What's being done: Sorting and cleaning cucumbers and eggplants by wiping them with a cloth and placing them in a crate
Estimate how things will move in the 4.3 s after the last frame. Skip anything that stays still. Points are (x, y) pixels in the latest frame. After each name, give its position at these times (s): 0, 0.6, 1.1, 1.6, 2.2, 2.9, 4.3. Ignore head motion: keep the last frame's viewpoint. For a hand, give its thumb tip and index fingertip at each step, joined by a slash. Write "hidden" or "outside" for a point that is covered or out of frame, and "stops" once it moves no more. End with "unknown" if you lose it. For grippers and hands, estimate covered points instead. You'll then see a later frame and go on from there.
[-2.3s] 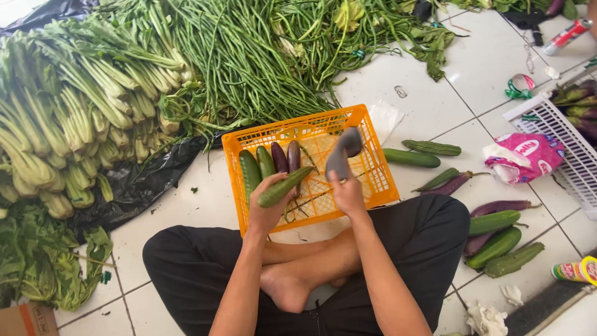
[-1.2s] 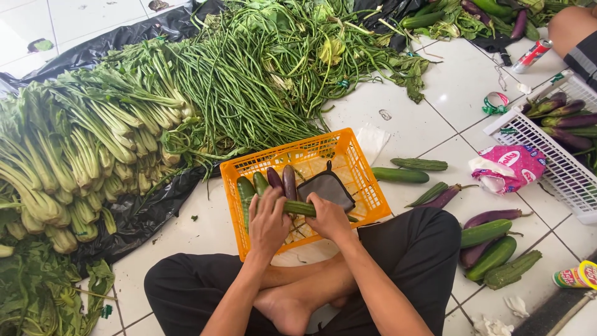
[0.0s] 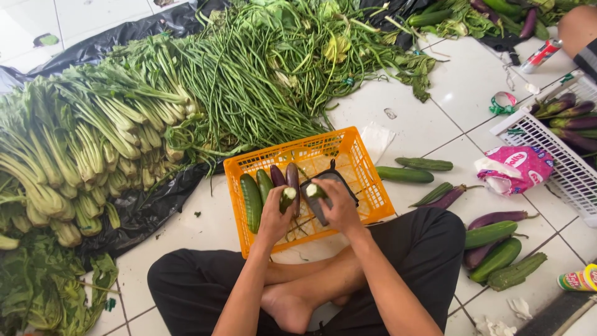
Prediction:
gray and yellow cloth: (331, 189) (331, 189) (331, 189) (331, 189) (313, 201) (310, 175) (300, 199)
ridged green gourd: (287, 198) (285, 198) (293, 200) (290, 198) (280, 196) (277, 186) (293, 203)
ridged green gourd half: (316, 191) (379, 158) (386, 172) (388, 182) (392, 197) stops
left hand: (291, 203)/(290, 186) (294, 203)/(273, 173) (283, 192)/(290, 184) (290, 209)/(288, 185) (294, 197)/(289, 208) (282, 197)/(284, 202) (292, 206)/(291, 188)
right hand: (319, 197)/(312, 179) (372, 166)/(384, 148) (387, 181)/(397, 172) (384, 160)/(381, 152) (325, 201)/(341, 182) (291, 212)/(291, 204) (303, 204)/(312, 217)

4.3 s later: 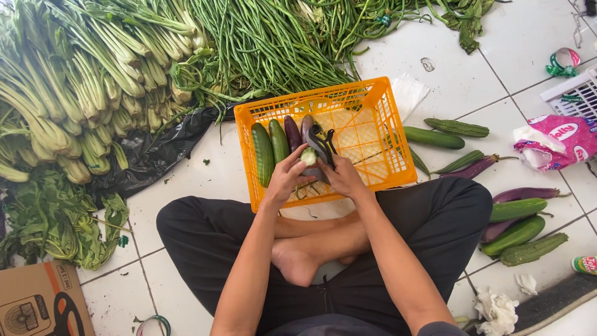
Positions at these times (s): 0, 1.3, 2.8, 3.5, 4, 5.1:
gray and yellow cloth: (319, 149) (309, 135) (331, 153) (313, 155) (316, 157) (324, 158)
ridged green gourd: (308, 160) (323, 152) (302, 154) (299, 156) (305, 158) (292, 156)
left hand: (307, 162)/(308, 143) (328, 174)/(326, 148) (307, 164)/(306, 151) (307, 166)/(303, 157) (313, 166)/(308, 156) (296, 164)/(296, 149)
right hand: (319, 161)/(328, 176) (320, 160)/(322, 168) (346, 153)/(344, 139) (404, 154)/(403, 152) (428, 152)/(423, 144) (338, 157)/(334, 146)

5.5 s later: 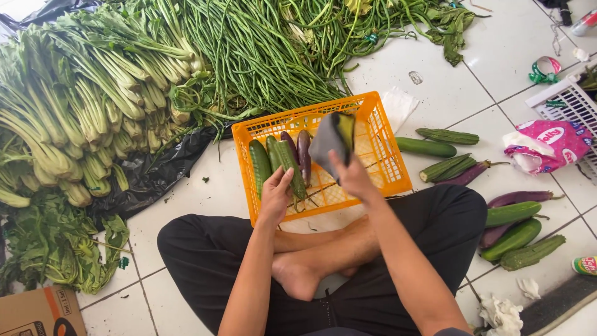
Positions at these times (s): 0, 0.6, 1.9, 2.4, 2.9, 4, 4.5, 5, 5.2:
gray and yellow cloth: (333, 143) (319, 171) (309, 181) (310, 185) (314, 180) (313, 174) (313, 174) (315, 170) (330, 163)
ridged green gourd: (291, 170) (299, 193) (265, 190) (266, 190) (276, 188) (286, 182) (283, 181) (283, 185) (295, 186)
left hand: (291, 173)/(289, 164) (295, 180)/(297, 172) (269, 171)/(269, 188) (272, 175)/(269, 193) (273, 167)/(289, 175) (301, 176)/(303, 192) (300, 175)/(302, 176) (290, 173)/(268, 170) (297, 181)/(293, 162)
right hand: (325, 151)/(328, 150) (302, 194)/(297, 169) (315, 180)/(318, 193) (318, 181)/(311, 182) (320, 176)/(314, 182) (323, 178)/(319, 185) (325, 178)/(319, 182) (328, 175)/(322, 180) (313, 179)/(309, 162)

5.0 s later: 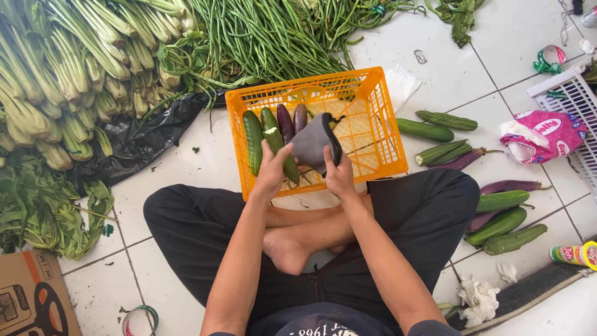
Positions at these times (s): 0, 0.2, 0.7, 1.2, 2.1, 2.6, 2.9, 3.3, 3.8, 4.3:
gray and yellow cloth: (315, 143) (333, 135) (314, 139) (320, 135) (316, 138) (313, 137) (301, 146) (306, 141) stops
ridged green gourd: (282, 156) (294, 158) (291, 143) (291, 132) (284, 135) (299, 149) (290, 131) (292, 127) (296, 134) (292, 133)
left hand: (290, 143)/(266, 140) (297, 153)/(294, 133) (289, 152)/(289, 139) (291, 148)/(286, 136) (287, 149)/(277, 136) (299, 159)/(290, 136) (290, 153)/(285, 136) (290, 151)/(284, 134) (292, 155)/(287, 136) (289, 152)/(283, 132)
right hand: (329, 150)/(321, 155) (315, 151)/(311, 133) (293, 163)/(293, 135) (300, 166)/(293, 139) (296, 170)/(288, 145) (302, 162)/(299, 136) (293, 169)/(289, 143) (297, 165)/(293, 139) (300, 162)/(294, 138) (292, 176)/(290, 140)

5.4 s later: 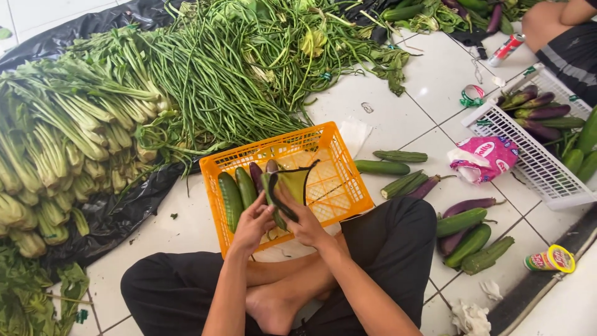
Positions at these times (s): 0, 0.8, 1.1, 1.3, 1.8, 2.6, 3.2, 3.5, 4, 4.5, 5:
gray and yellow cloth: (289, 189) (280, 194) (283, 196) (280, 194) (279, 197) (283, 192) (282, 209) (295, 187) (293, 189) (284, 198) (284, 193)
ridged green gourd: (271, 194) (267, 194) (257, 192) (268, 194) (266, 195) (265, 193) (258, 190) (277, 196) stops
left hand: (271, 208)/(262, 191) (267, 206)/(261, 191) (258, 207)/(250, 195) (268, 206)/(261, 191) (267, 205)/(258, 192) (262, 200)/(253, 189) (258, 198)/(248, 189) (274, 203)/(266, 187) (276, 206)/(267, 190) (272, 208)/(269, 194) (274, 207)/(270, 194)
right hand: (279, 211)/(273, 186) (279, 213)/(274, 187) (278, 216)/(268, 196) (279, 212)/(273, 189) (277, 213)/(271, 194) (276, 211)/(286, 223) (284, 210)/(293, 223) (289, 203)/(290, 216) (285, 207)/(278, 193) (281, 208)/(274, 184) (284, 204)/(279, 185)

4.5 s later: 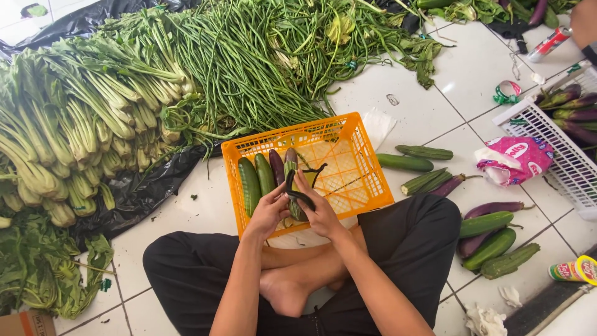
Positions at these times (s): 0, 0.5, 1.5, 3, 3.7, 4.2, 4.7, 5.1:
ridged green gourd: (293, 189) (292, 189) (277, 180) (266, 177) (267, 178) (274, 181) (280, 184) (295, 192)
left hand: (287, 197)/(284, 183) (289, 196)/(286, 182) (275, 191)/(273, 180) (267, 187)/(258, 178) (267, 188)/(257, 180) (271, 188)/(264, 180) (278, 195)/(272, 182) (293, 201)/(288, 185)
right hand: (297, 197)/(292, 172) (301, 193)/(297, 174) (292, 205)/(286, 188) (287, 213)/(280, 191) (288, 214)/(282, 191) (295, 209)/(289, 191) (295, 205)/(290, 188) (301, 197)/(299, 176)

